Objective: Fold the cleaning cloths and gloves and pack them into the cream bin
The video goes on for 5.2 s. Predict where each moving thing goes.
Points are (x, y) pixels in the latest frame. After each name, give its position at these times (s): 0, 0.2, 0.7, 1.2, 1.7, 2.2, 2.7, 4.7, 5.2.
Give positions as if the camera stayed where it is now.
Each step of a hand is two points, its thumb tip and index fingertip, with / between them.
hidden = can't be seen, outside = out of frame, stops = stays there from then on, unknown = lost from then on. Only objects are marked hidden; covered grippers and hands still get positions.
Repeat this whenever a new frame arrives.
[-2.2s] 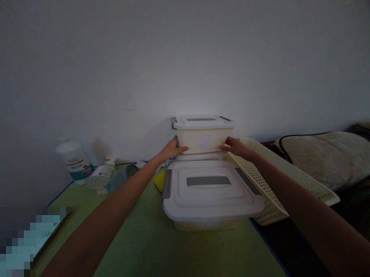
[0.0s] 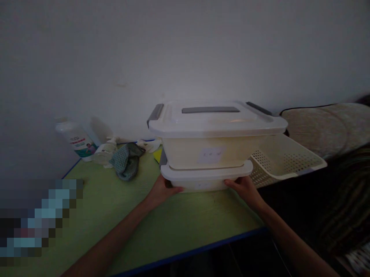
cream plastic bin with paper label: (211, 152) (209, 150) (221, 110) (233, 15) (211, 55) (205, 70) (204, 70) (202, 72) (206, 67)
white bin lid with gray handle: (213, 117) (212, 116) (230, 55) outside (213, 15) (205, 40) (204, 42) (203, 44) (208, 36)
cream lidded bin with gray latches: (205, 179) (204, 178) (212, 163) (215, 108) (205, 108) (200, 113) (199, 113) stops
left hand: (183, 187)/(179, 167) (184, 186)/(178, 168) (186, 173)/(177, 151) (191, 121)/(182, 100) (189, 115)/(181, 101) (186, 120)/(179, 108) (185, 119)/(179, 109) (183, 89)/(178, 87) (185, 83)/(182, 79)
right hand: (223, 178)/(222, 163) (223, 176)/(220, 163) (238, 159)/(236, 147) (242, 103)/(238, 93) (223, 103)/(222, 98) (217, 110)/(216, 106) (216, 110)/(217, 103) (222, 87)/(222, 85) (222, 86)/(223, 83)

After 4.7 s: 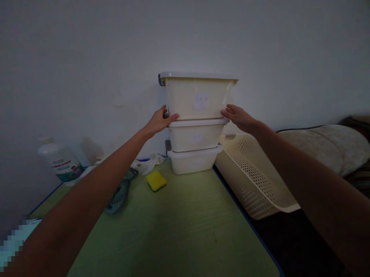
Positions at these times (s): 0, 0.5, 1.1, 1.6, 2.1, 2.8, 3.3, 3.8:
cream plastic bin with paper label: (198, 99) (202, 95) (219, 92) (221, 181) (207, 212) (200, 217) (198, 212) (197, 214)
white bin lid with gray handle: (198, 75) (203, 70) (221, 51) (224, 130) (207, 175) (201, 184) (197, 179) (196, 180)
left hand: (179, 114)/(175, 110) (181, 109)/(179, 104) (181, 118)/(177, 102) (173, 199)/(164, 167) (173, 227)/(164, 191) (170, 227)/(165, 198) (158, 215)/(158, 194) (164, 173)/(160, 165)
right hand: (217, 112)/(217, 110) (217, 112)/(218, 109) (240, 119)/(244, 105) (249, 198)/(254, 170) (228, 228)/(233, 202) (217, 221)/(222, 206) (231, 216)/(229, 198) (230, 171)/(229, 167)

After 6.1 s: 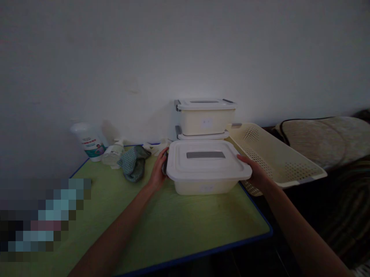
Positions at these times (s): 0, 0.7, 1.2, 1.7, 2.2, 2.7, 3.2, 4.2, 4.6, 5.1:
cream plastic bin with paper label: (206, 183) (206, 170) (206, 170) (206, 170) (206, 170) (206, 170) (206, 170) (206, 170) (206, 167) (210, 165)
white bin lid with gray handle: (206, 158) (206, 158) (206, 157) (217, 125) (212, 97) (206, 102) stops
left hand: (167, 155)/(169, 148) (171, 179)/(170, 151) (175, 179)/(170, 148) (182, 149)/(173, 118) (191, 105)/(187, 97) (188, 106)/(180, 93) (186, 100)/(180, 94) (163, 127)/(158, 122) (165, 168)/(175, 164) (177, 165)/(186, 162)
right hand: (235, 154)/(230, 161) (251, 174)/(244, 162) (247, 173)/(244, 159) (270, 134)/(261, 120) (248, 94)/(244, 94) (237, 101)/(232, 102) (237, 102)/(233, 103) (249, 127)/(246, 123) (239, 159)/(237, 153) (239, 158)/(238, 145)

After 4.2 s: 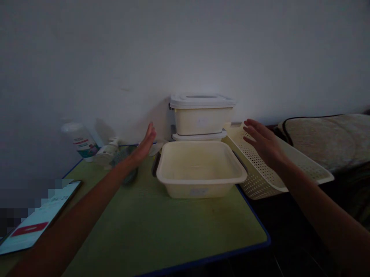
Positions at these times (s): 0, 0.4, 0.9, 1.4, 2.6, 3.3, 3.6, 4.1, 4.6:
left hand: (153, 126)/(150, 121) (155, 170)/(168, 166) (168, 167)/(180, 163) (146, 170)/(150, 161) (184, 192)/(181, 173) (168, 186)/(169, 167) (157, 183)/(168, 165) (156, 176)/(167, 163) (161, 178)/(168, 163)
right hand: (246, 126)/(244, 121) (235, 161)/(234, 154) (235, 160)/(235, 146) (232, 159)/(226, 150) (228, 184)/(233, 175) (228, 189)/(234, 172) (225, 191)/(234, 170) (221, 191)/(231, 170) (222, 189)/(226, 169)

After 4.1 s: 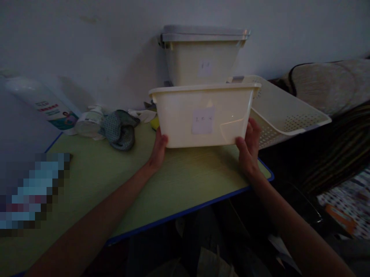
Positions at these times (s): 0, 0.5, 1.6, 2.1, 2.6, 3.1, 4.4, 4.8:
cream plastic bin with paper label: (205, 116) (206, 118) (214, 126) (214, 125) (217, 119) stops
gray-green cleaning cloth: (120, 129) (120, 129) (120, 129) (120, 129) (121, 123) (136, 133) (135, 132) (134, 140)
left hand: (161, 134)/(169, 123) (166, 135)/(170, 122) (188, 149)/(175, 126) (191, 155)/(184, 134) (133, 125)/(132, 118) (137, 138)/(140, 134) (120, 123)/(122, 120) (134, 145)/(137, 138)
right hand: (236, 138)/(245, 117) (237, 136)/(239, 118) (249, 128)/(238, 125) (250, 130)/(244, 126) unknown

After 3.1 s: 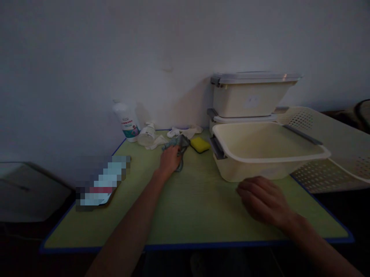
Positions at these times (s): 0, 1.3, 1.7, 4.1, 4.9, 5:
white disinfectant bottle with teal label: (127, 122) (127, 122) (127, 122) hidden (190, 142) (188, 143)
left hand: (178, 154)/(181, 151) (170, 140)/(171, 138) (177, 160)/(179, 154) unknown
right hand: (244, 191)/(237, 195) (182, 174)/(182, 165) (181, 178)/(179, 173) (184, 172)/(184, 161) (186, 165)/(196, 143) (187, 166)/(193, 145)

